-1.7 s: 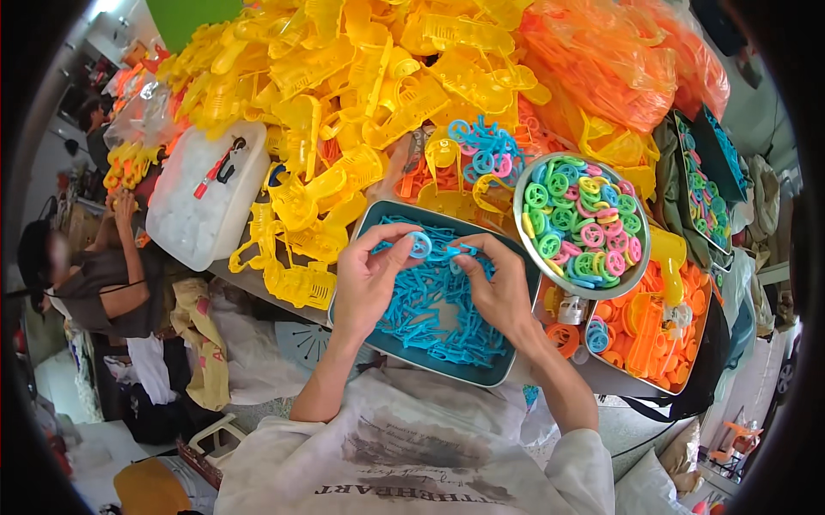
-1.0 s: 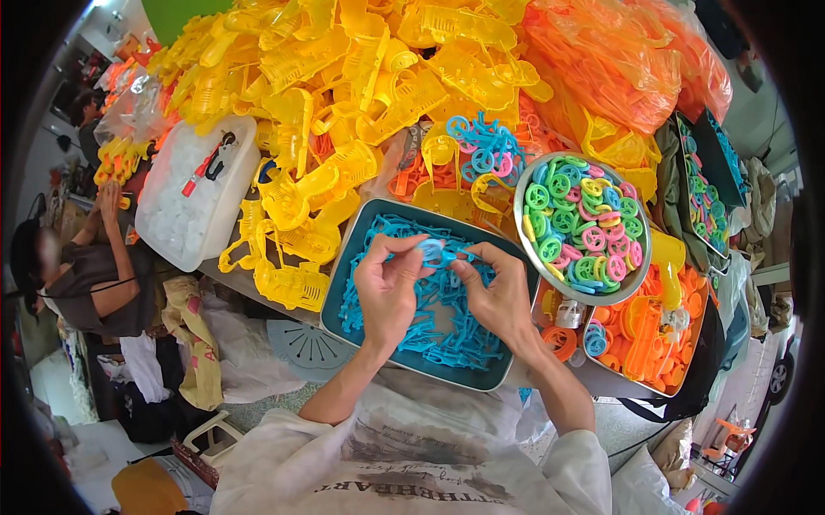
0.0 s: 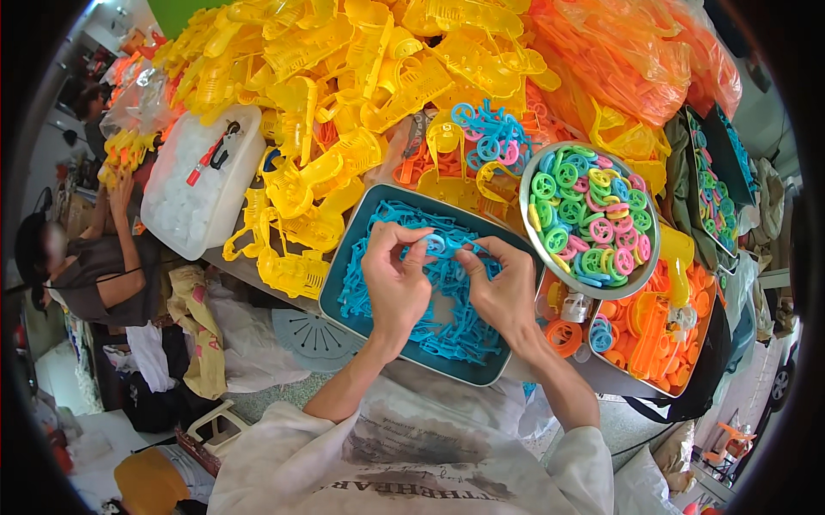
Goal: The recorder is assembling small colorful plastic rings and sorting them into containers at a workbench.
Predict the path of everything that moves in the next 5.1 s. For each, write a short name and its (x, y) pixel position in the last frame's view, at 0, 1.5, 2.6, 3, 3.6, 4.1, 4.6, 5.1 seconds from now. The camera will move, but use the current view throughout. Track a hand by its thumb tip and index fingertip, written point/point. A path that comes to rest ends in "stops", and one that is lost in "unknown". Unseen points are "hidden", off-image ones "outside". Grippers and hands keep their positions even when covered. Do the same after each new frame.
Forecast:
light blue plastic wheel ring: (434, 243) (438, 246) (413, 242) (472, 101) (481, 102) stops
blue plastic fork piece: (462, 246) (461, 244) (445, 247) (490, 116) hidden hidden hidden hidden
blue plastic fork piece: hidden hidden hidden hidden hidden hidden (445, 259) (464, 247)
left hand: (423, 238)/(423, 237) (424, 243)/(426, 240) (413, 240)/(412, 232) (473, 102)/(467, 95) (407, 228)/(407, 212) (406, 247)/(408, 238) (427, 247)/(432, 237) (401, 302)/(412, 285)
right hand: (460, 254)/(466, 251) (462, 251)/(468, 250) (465, 264)/(459, 245) (453, 254)/(455, 227) (486, 232)/(469, 214) (444, 270)/(438, 237) (447, 272)/(451, 251) (451, 257)/(460, 240)

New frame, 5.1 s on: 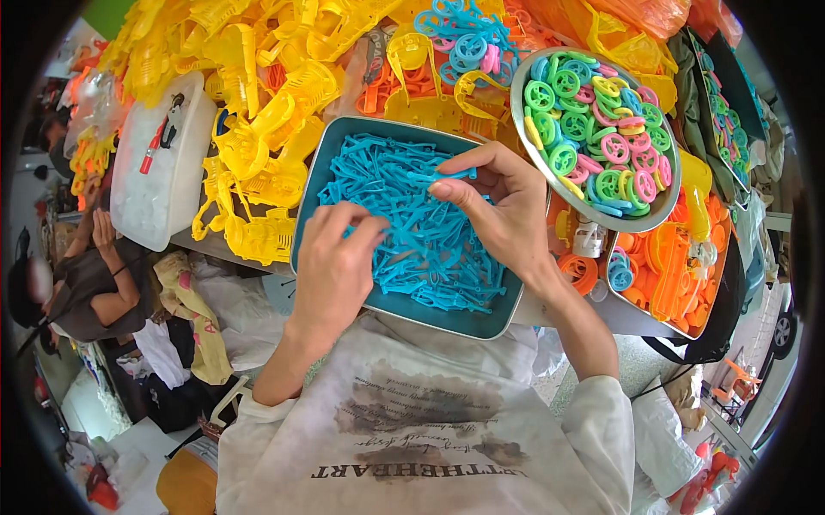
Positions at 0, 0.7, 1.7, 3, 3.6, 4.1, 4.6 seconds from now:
blue plastic fork piece: (447, 176) (442, 175) (432, 142) (467, 157) (475, 154) (485, 153) (484, 155)
left hand: (384, 250)/(393, 229) (436, 284)/(453, 266) (427, 247)/(444, 224) (352, 240)/(391, 212) (401, 253)/(410, 221) (419, 257)/(427, 218) (419, 263)/(404, 217)
right hand: (432, 190)/(441, 169) (428, 190)/(427, 167) (450, 155)/(430, 134) (481, 142)/(459, 148) (491, 140)/(468, 146) (501, 141)/(475, 141) (500, 139)/(473, 142)

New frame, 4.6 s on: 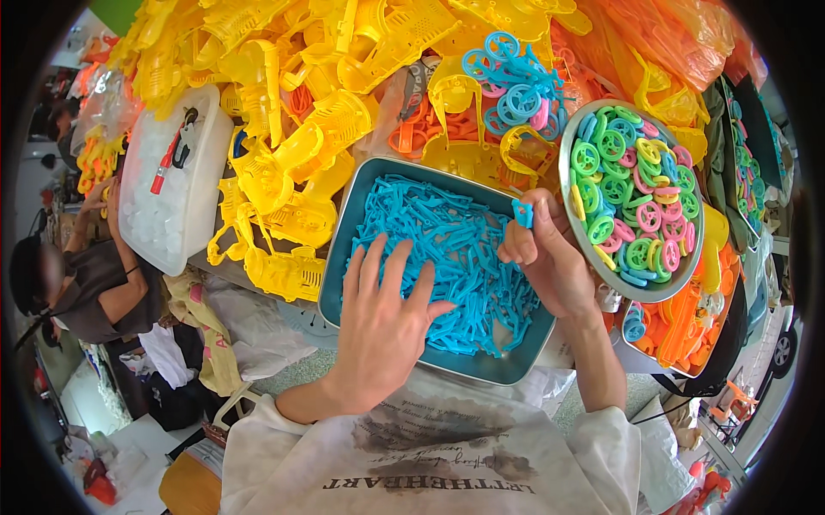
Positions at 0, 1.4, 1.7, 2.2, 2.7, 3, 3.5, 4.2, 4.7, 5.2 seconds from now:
blue plastic fork piece: (523, 214) (485, 237) (493, 237) (494, 290) (450, 304) (437, 274) (437, 272) (451, 267) stops
small blue plastic stick: hidden (410, 212) (414, 200) (425, 259) (435, 315) (398, 268) (395, 270) (439, 258) stops
left hand: (447, 309)/(435, 263) (423, 216)/(416, 200) (421, 207)/(417, 191) (480, 306)/(485, 298) (431, 314)/(427, 306) (410, 270)/(395, 260) (410, 267)/(398, 255) (443, 265)/(441, 254) (441, 254)/(441, 254) (446, 261)/(442, 267)
right hand: (541, 199)/(514, 199) (480, 244)/(480, 230) (491, 242)/(500, 231) (465, 285)/(473, 268) (450, 308)/(451, 290) (464, 295)/(448, 271) (468, 285)/(465, 283) (467, 278)/(469, 279) (477, 282)/(469, 277) (480, 277)/(467, 279)

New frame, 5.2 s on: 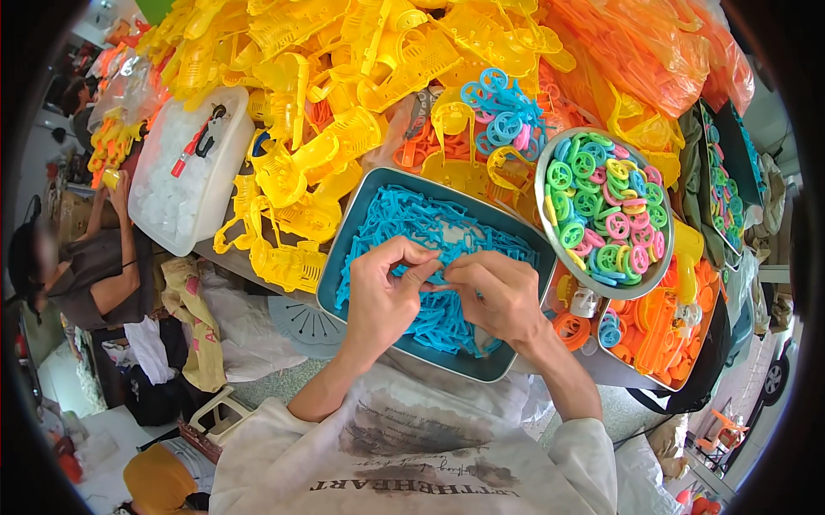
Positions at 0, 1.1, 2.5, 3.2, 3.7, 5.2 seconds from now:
blue plastic fork piece: (440, 273) (453, 251) (460, 230) (444, 246) (456, 242) (480, 275)
small blue plastic stick: (432, 261) (446, 233) hidden hidden hidden hidden
left hand: (437, 260)/(433, 265) (424, 250)/(443, 243) (475, 317)/(481, 296) (432, 268)/(436, 245) (441, 262)/(444, 241) (463, 288)/(478, 264)
right hand: (466, 279)/(454, 278) (469, 264)/(465, 259) (466, 227)/(457, 221) (454, 253)/(448, 240) (464, 248)/(458, 236) (487, 287)/(490, 276)

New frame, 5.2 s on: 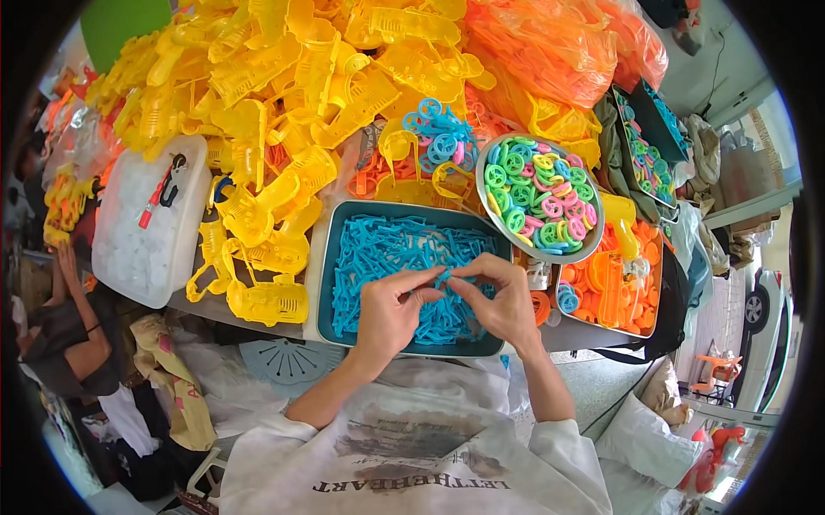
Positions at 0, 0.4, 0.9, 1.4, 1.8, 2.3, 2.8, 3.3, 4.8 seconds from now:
blue plastic fork piece: (443, 277) (443, 280) (445, 284) (455, 275) (452, 268) (452, 288) (455, 289) (439, 267) (437, 290)
left hand: (431, 292)/(440, 267) (426, 292)/(435, 269) (441, 299)/(440, 255) (424, 253)/(430, 238) (428, 246)/(435, 233) (439, 259)/(445, 252) (448, 285)/(454, 271) (439, 283)/(436, 242) (435, 300)/(442, 279)
right hand: (452, 285)/(452, 275) (452, 290)/(453, 283) (450, 291)/(446, 281) (458, 283)/(457, 275) (461, 275)/(459, 270) (450, 285)/(454, 288) (452, 289)/(449, 291) (446, 285)/(443, 270) (447, 296)/(443, 285)

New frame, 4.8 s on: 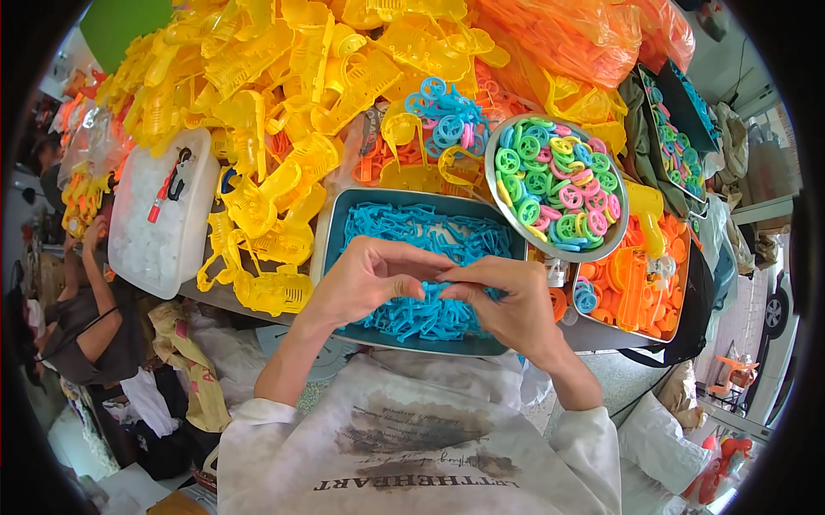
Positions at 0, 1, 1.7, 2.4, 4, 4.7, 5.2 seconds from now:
blue plastic fork piece: (438, 286) (449, 299) (455, 279) (461, 260) (459, 241) stops
left hand: (435, 297)/(445, 273) (444, 300)/(452, 280) (429, 259)/(438, 252) (496, 158)/(496, 143) (431, 242)/(434, 226) (433, 246)/(437, 229) (436, 249)/(437, 235)
right hand: (449, 292)/(445, 280) (469, 299)/(457, 287) (462, 274)/(450, 253) (458, 272)/(448, 259) (449, 250)/(444, 241) (454, 253)/(457, 242) (453, 249)/(454, 247)

